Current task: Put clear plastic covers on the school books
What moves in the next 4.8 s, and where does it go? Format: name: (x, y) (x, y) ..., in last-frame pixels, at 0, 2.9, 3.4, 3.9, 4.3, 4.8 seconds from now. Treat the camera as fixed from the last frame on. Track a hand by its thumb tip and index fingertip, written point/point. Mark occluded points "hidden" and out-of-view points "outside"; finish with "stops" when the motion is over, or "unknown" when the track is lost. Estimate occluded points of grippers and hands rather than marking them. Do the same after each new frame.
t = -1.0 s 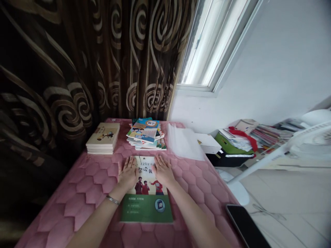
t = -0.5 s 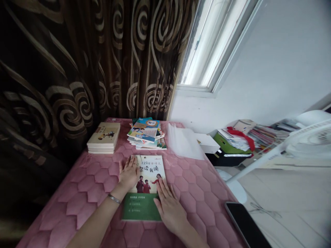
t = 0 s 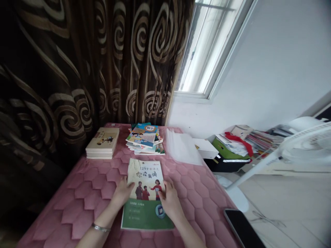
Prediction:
green and white school book: (146, 191) (149, 181) stops
left hand: (132, 182)/(132, 177) (137, 175)/(140, 164) (147, 168)/(146, 159) (141, 174)/(144, 165) (133, 201)/(140, 187) (134, 214)/(141, 198)
right hand: (162, 191)/(160, 182) (162, 174)/(162, 177) (162, 172)/(165, 170) (153, 170)/(152, 162) (167, 202)/(162, 188) (168, 213)/(161, 197)

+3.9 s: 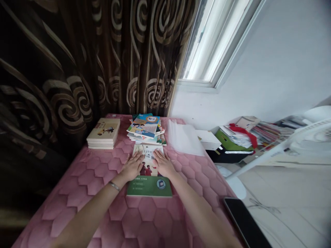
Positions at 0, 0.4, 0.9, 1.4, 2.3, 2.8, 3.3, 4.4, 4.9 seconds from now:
left hand: (141, 163)/(144, 155) (133, 188)/(140, 176) (135, 200)/(141, 186) (143, 196)/(148, 195) (133, 195)/(136, 190) (129, 195)/(132, 185) (127, 194)/(132, 182) (127, 193)/(130, 184) (151, 195)/(154, 191)
right hand: (154, 160)/(152, 152) (167, 190)/(162, 177) (167, 200)/(161, 185) (150, 196)/(147, 194) (158, 196)/(156, 194) (170, 197)/(164, 195) (176, 198)/(169, 189) (170, 196)/(167, 194) (156, 168)/(155, 165)

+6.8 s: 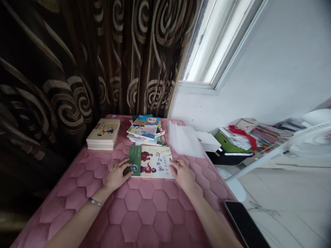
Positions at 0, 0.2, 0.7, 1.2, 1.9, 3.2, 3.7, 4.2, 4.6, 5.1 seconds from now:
green and white school book: (151, 161) (151, 160) (150, 161) (150, 161) (150, 161) (151, 161) (150, 161) (150, 161) (149, 170) (142, 182)
left hand: (131, 172)/(132, 165) (130, 172)/(132, 165) (128, 176)/(129, 169) (143, 177)/(146, 178) (127, 176)/(132, 175) (140, 176)/(144, 177) (123, 175)/(133, 176) (144, 180)/(146, 176) (143, 186)/(150, 182) (120, 200)/(131, 189)
right hand: (171, 167)/(169, 162) (172, 172)/(168, 168) (174, 172)/(169, 169) (147, 180)/(146, 179) (175, 177)/(169, 177) (152, 177)/(150, 177) (178, 176)/(172, 174) unknown

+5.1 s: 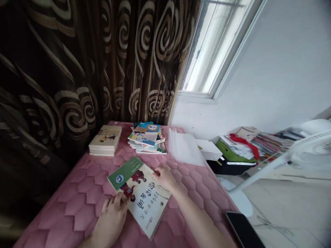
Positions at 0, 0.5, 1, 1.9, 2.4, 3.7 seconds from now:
green and white school book: (141, 189) (151, 180) (150, 176) stops
left hand: (120, 208)/(131, 196) (135, 180)/(139, 178) (136, 177)/(138, 174) (138, 202)/(144, 205) (140, 207)/(143, 205) (139, 206)/(143, 205)
right hand: (153, 174)/(153, 175) (167, 181)/(163, 172) (166, 178)/(165, 171) (146, 212)/(145, 206) (156, 207)/(155, 208) (150, 206)/(149, 205)

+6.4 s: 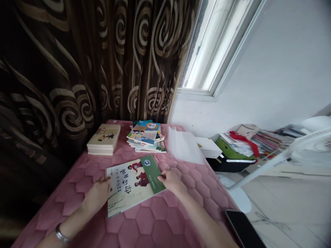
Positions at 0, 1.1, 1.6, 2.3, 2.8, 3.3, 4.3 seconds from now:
green and white school book: (136, 183) (148, 165) (148, 166) (148, 166) (148, 166) (148, 165) (144, 192)
left hand: (106, 187)/(112, 186) (147, 182)/(147, 179) (141, 182)/(145, 179) (122, 181)/(130, 180) (142, 181)/(145, 184) (122, 180)/(130, 183) (125, 205)/(135, 203)
right hand: (159, 177)/(160, 177) (172, 171)/(171, 171) (151, 183)/(150, 182) (173, 184)/(168, 184) (149, 182)/(150, 184) (172, 183)/(162, 183) (157, 175)/(158, 173)

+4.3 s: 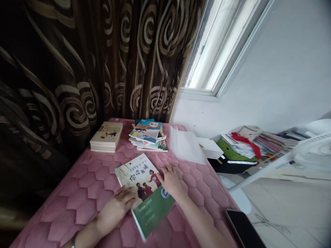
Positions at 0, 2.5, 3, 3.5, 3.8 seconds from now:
green and white school book: (145, 189) (155, 163) (150, 185) stops
left hand: (127, 201)/(137, 200) (134, 159)/(136, 157) (140, 168)/(138, 164) (149, 179)/(146, 167) (131, 180)/(129, 171)
right hand: (158, 173)/(160, 171) (172, 166)/(170, 165) (167, 174)/(164, 176) (166, 175)/(163, 178) (166, 181)/(168, 176)

